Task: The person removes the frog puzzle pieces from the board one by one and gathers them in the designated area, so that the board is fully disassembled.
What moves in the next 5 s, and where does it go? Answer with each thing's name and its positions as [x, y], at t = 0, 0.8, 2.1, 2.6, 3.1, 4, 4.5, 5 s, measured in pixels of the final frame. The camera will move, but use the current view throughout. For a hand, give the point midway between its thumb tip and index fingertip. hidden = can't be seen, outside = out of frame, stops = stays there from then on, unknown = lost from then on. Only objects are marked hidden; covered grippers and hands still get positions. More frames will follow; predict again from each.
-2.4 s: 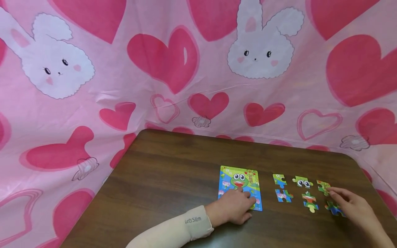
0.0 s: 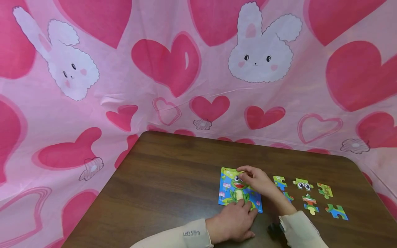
blue corner puzzle piece with green edge: [225, 198] [225, 198] [226, 196] [238, 181] [255, 181] [282, 201] [288, 213] [288, 216]
right hand: [239, 175] [223, 183] [225, 192] [238, 177] [253, 174] [278, 194] [285, 205] [285, 207]

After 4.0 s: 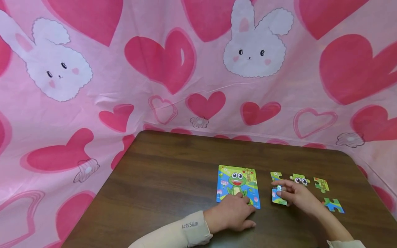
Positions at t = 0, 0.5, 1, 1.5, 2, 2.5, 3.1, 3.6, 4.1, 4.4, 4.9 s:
blue corner puzzle piece with green edge: [279, 196] [285, 208] [285, 211] [284, 214] stops
right hand: [275, 189] [282, 200] [283, 203] [284, 202] [277, 194] [264, 184] [250, 179] [240, 176] [231, 179] [229, 183] [230, 183]

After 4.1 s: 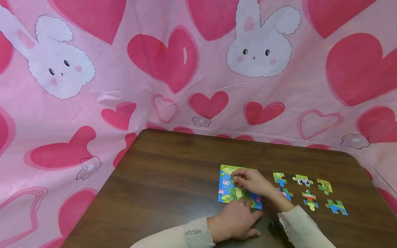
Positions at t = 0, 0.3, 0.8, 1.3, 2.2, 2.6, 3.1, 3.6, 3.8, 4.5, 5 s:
green frog belly puzzle piece: [238, 194] [238, 194] [237, 195] [238, 195] [238, 192] [247, 181] [265, 181] [288, 188] [298, 192] [317, 215] [316, 220]
right hand: [233, 179] [231, 182] [232, 183] [233, 185] [237, 190] [244, 178] [260, 176] [286, 182] [295, 188] [316, 209] [317, 215]

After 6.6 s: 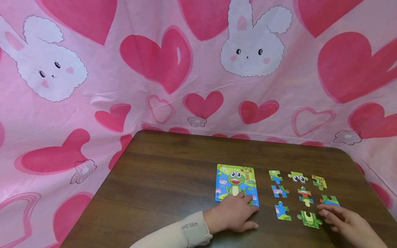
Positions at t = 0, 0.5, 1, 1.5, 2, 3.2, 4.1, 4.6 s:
blue corner puzzle piece with pink lotus: [254, 199] [254, 199] [254, 199] [254, 199] [254, 199] [253, 199] [259, 192] [283, 186]
left hand: [260, 222] [255, 200] [238, 192] unknown
right hand: [321, 209] [300, 196] [257, 185] [245, 183] [243, 185] [244, 190] [257, 181] [281, 178]

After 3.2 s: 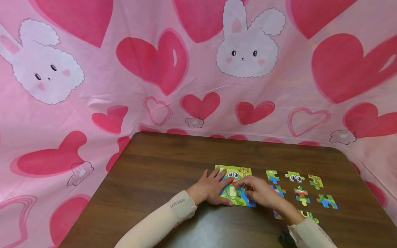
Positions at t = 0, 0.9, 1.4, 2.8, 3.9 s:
blue corner puzzle piece with pink lotus: [249, 199] [256, 191] [279, 185] [336, 222] [331, 223]
right hand: [241, 190] [254, 181] [278, 177] [329, 206] [332, 206]

